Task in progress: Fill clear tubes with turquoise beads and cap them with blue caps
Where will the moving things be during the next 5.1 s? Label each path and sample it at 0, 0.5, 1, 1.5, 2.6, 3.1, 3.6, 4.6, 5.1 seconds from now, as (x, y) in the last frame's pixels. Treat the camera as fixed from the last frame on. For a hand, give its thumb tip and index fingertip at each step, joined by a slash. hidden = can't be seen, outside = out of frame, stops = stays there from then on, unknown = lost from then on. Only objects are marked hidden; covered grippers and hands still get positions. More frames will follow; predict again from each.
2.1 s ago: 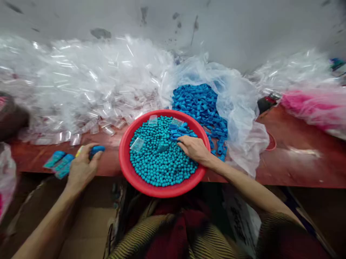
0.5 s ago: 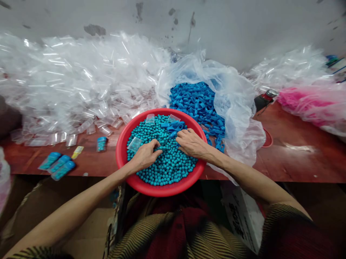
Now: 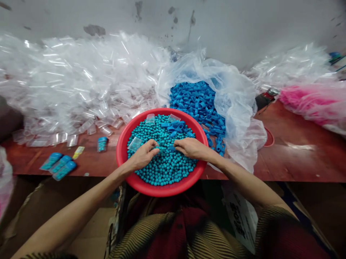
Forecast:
blue cap: (172, 149) (165, 148) (167, 148) (162, 145) (165, 148) (162, 146) (160, 147) (159, 149) (160, 145)
left hand: (159, 149)/(158, 149) (164, 150)/(161, 148) (162, 149)/(159, 146) (165, 151)/(164, 142) (166, 153)/(167, 142) (166, 152)/(165, 141) (163, 150)/(161, 144) (169, 152)/(165, 149) (163, 151)/(161, 140)
right hand: (175, 149)/(175, 152) (169, 147)/(164, 147) (172, 149)/(167, 148) (167, 147)/(162, 145) (172, 150)/(167, 146) (168, 151)/(162, 150) (167, 150)/(162, 143) (156, 169)/(157, 143) (157, 170)/(160, 135)

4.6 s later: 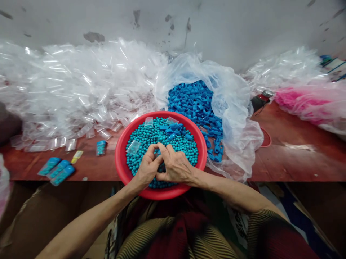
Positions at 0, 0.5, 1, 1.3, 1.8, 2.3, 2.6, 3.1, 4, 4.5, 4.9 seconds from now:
clear tube of turquoise beads: (159, 157) (157, 153) (137, 155) (98, 157) (105, 154) stops
blue cap: (158, 152) (159, 147) (138, 151) (99, 153) (108, 149) stops
blue cap: hidden hidden hidden hidden hidden (173, 133) (170, 141) (167, 144) (164, 146) (164, 147) (165, 143)
left hand: (168, 154)/(164, 151) (161, 153)/(159, 143) (140, 154)/(139, 148) (100, 154)/(95, 147) (161, 150)/(159, 144) (160, 149)/(161, 146) (162, 149)/(163, 148) (161, 147)/(160, 148) (168, 150)/(166, 142) (169, 153)/(166, 142) (166, 149)/(165, 136)
right hand: (155, 171)/(156, 145) (156, 172)/(158, 138) (148, 173)/(147, 148) (175, 135)/(183, 130) (171, 133)/(179, 126) (176, 136)/(175, 132) (176, 144)/(172, 140) (173, 150)/(165, 143) (169, 148)/(168, 153) (171, 144)/(171, 130) (158, 165)/(161, 135)

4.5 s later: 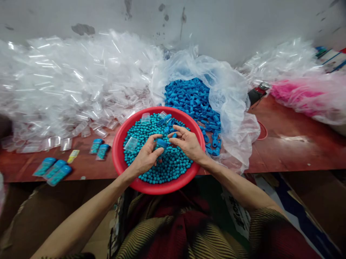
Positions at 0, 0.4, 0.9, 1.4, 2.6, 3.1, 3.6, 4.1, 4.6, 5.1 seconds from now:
clear tube of turquoise beads: (159, 148) (161, 145) (159, 151) hidden (97, 167) stops
blue cap: (162, 143) (163, 139) (158, 147) hidden (100, 173) stops
clear tube of turquoise beads: hidden hidden hidden (160, 136) (160, 140) (158, 139) (161, 136) (161, 141) stops
left hand: (167, 149)/(164, 138) (164, 144)/(163, 131) (167, 149)/(165, 146) (103, 151)/(100, 141) (164, 141)/(162, 137) (161, 142)/(162, 138) (162, 139)/(161, 137) (168, 141)/(164, 134) (169, 141)/(166, 129) (169, 141)/(167, 133)
right hand: (169, 139)/(169, 126) (156, 161)/(159, 131) (155, 167)/(154, 137) (179, 133)/(178, 128) (168, 151)/(168, 151) (170, 136)/(164, 131) (172, 134)/(168, 132) (168, 134)/(167, 137) (169, 135)/(169, 138) (170, 141)/(168, 143)

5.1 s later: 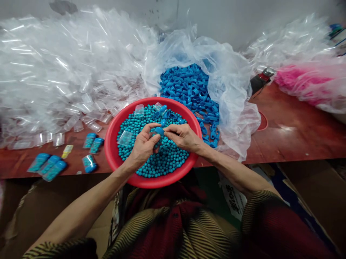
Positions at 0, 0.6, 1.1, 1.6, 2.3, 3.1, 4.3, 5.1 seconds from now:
clear tube of turquoise beads: (156, 137) (158, 138) (155, 152) (113, 143) (94, 158) stops
blue cap: (159, 131) (160, 132) (138, 135) (114, 139) (101, 155) stops
blue cap: hidden hidden hidden hidden (168, 122) (164, 122) (159, 128) (155, 130)
left hand: (163, 134)/(161, 126) (163, 138)/(159, 124) (165, 152)/(163, 146) (118, 144)/(114, 134) (156, 133)/(152, 128) (155, 129)/(155, 127) (160, 131)/(156, 129) (158, 134)/(155, 123)
right hand: (164, 134)/(163, 137) (157, 143)/(153, 122) (152, 168)/(150, 136) (156, 139)/(154, 124) (170, 125)/(169, 122) (167, 126)/(167, 124) (169, 129)/(165, 128) (162, 133)/(158, 133)

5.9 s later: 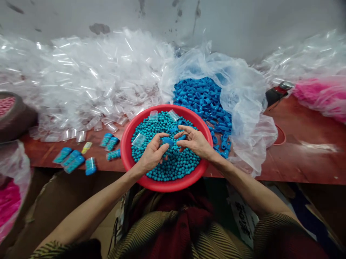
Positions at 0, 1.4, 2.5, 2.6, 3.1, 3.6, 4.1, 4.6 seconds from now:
clear tube of turquoise beads: (165, 147) (127, 145) (111, 144) stops
blue cap: (167, 142) (128, 140) (113, 150) stops
clear plastic tube: (139, 140) (139, 140) (163, 140) (164, 140) (165, 142) (163, 146) (150, 159) (160, 141)
left hand: (171, 144)/(169, 137) (132, 146)/(131, 136) (162, 146)/(161, 143) (163, 146)/(162, 141) (163, 149)/(164, 141) (163, 151)/(164, 141) (150, 161)/(152, 152) (170, 147)/(169, 140)
right hand: (175, 143)/(174, 126) (159, 159)/(154, 139) (169, 143)/(163, 136) (169, 143)/(163, 136) (171, 118)/(170, 114) (167, 143)/(164, 144) (168, 162)/(167, 145) (161, 137)/(158, 134)

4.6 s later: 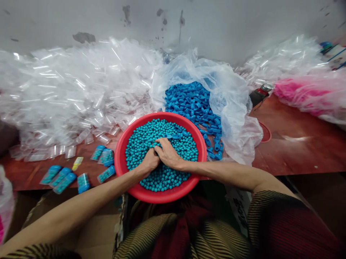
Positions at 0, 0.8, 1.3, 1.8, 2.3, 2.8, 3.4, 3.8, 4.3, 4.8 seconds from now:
clear plastic tube: (156, 150) (157, 149) (154, 154) (154, 153) (156, 160) (154, 159) (162, 166) (157, 162) (157, 164) hidden
blue cap: hidden hidden (171, 137) (168, 136) (157, 150) (155, 153) (163, 161) (157, 156) (155, 159) hidden
left hand: (166, 156)/(165, 148) (166, 154)/(160, 144) (158, 160)/(155, 148) (155, 157)/(153, 152) (161, 158)/(157, 153) (161, 158)/(157, 148) (166, 166)/(164, 158) (164, 162)/(161, 151) (163, 160)/(159, 156) unknown
right hand: (156, 146)/(153, 143) (166, 150)/(159, 146) (161, 158)/(156, 156) (169, 139)/(169, 137) (162, 152)/(155, 150) (162, 156)/(157, 158) (168, 157)/(162, 147) (157, 183)/(155, 150) (154, 178)/(155, 156) (177, 130)/(178, 123)

